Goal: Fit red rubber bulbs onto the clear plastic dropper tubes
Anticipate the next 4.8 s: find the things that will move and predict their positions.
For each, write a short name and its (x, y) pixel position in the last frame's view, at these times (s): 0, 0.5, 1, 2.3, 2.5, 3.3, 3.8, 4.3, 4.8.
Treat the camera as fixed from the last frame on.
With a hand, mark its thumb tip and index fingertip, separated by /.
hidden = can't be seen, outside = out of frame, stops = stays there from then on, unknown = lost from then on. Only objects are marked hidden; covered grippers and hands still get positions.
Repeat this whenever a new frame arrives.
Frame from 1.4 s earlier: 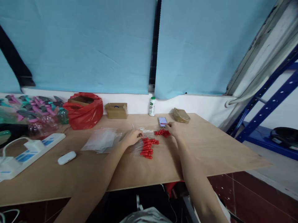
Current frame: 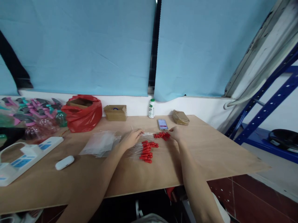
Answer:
red rubber bulb: hidden hidden hidden hidden hidden hidden (162, 126) (158, 126) (152, 130)
right hand: (168, 133)/(168, 134) (169, 135)/(169, 134) (169, 135)/(169, 135) (167, 134)/(169, 133) (167, 134)/(168, 134) (166, 133)/(168, 132) (161, 127)/(159, 126) (159, 127)/(156, 125) (151, 132)/(150, 131)

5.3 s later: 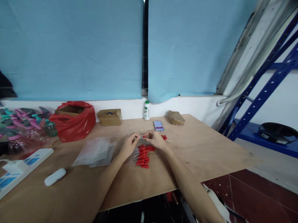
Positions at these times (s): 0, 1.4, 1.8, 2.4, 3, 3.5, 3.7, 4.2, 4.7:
clear plastic dropper tube: (129, 134) (137, 139) (137, 139) (136, 138) (136, 137) (136, 138) (135, 138) (135, 136) (136, 133)
left hand: (140, 136)/(140, 139) (139, 139)/(138, 140) (139, 139)/(139, 141) (138, 138)/(137, 138) (137, 137)/(138, 137) (137, 137)/(138, 138) (138, 138)/(138, 139) (137, 137)/(137, 136) (125, 127)/(135, 130)

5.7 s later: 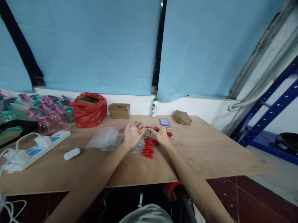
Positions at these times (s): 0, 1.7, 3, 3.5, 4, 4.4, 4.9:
clear plastic dropper tube: (142, 128) (142, 129) (136, 126) (136, 127) (137, 126) stops

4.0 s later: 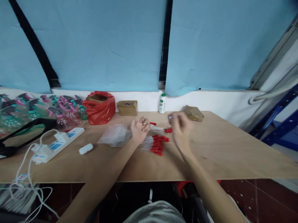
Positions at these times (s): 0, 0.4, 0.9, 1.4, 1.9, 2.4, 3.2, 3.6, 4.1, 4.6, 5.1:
clear plastic dropper tube: (145, 123) (146, 123) (146, 124) (148, 126) (148, 125) (149, 133) (150, 134) hidden hidden hidden hidden
red rubber bulb: (153, 124) (153, 124) (154, 123) (154, 126) (155, 125) (157, 133) (159, 134) hidden hidden hidden hidden
left hand: (137, 117)/(141, 123) (137, 117)/(141, 122) (139, 119)/(140, 124) (141, 120)/(142, 125) (141, 119)/(144, 124) (137, 119)/(141, 125) (144, 121)/(147, 129) (145, 122)/(147, 129) stops
right hand: (170, 118)/(166, 116) (152, 124)/(151, 125) (153, 126)/(153, 124) (155, 127)/(155, 127) (155, 126)/(155, 126) (157, 132)/(156, 133) (158, 134)/(157, 135) (158, 131)/(160, 137) (164, 131)/(163, 131) (162, 132)/(161, 131) (161, 133)/(160, 132)

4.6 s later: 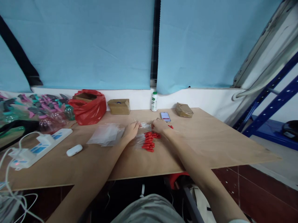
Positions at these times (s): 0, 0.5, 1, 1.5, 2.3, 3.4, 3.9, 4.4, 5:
red rubber bulb: hidden hidden hidden hidden (171, 126) (146, 120) (147, 122) (146, 124) (148, 121)
left hand: (139, 122)/(141, 127) (138, 122)/(141, 127) (146, 126)/(147, 125) (143, 124)/(146, 122) (142, 124)/(144, 122) unknown
right hand: (154, 130)/(153, 129) (153, 131)/(152, 130) (149, 126)/(148, 125) (168, 118)/(167, 118) (171, 128)/(171, 127) (146, 121)/(145, 119) (146, 122)/(146, 123) (146, 124)/(145, 125) (147, 122)/(147, 121)

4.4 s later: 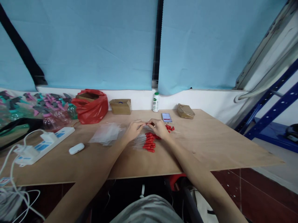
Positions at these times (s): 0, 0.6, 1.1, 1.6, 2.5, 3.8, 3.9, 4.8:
red rubber bulb: (148, 125) (149, 121) (149, 122) (151, 118) (146, 122) stops
left hand: (145, 125)/(148, 126) (144, 122)/(146, 121) (144, 123)/(143, 125) (132, 113)/(137, 114) (130, 115)/(131, 120) stops
right hand: (147, 124)/(146, 125) (149, 123)/(148, 121) (148, 124)/(148, 124) (150, 119)/(150, 118) (145, 124)/(145, 123) (147, 123)/(145, 123) (147, 123)/(145, 123) (146, 123)/(145, 120)

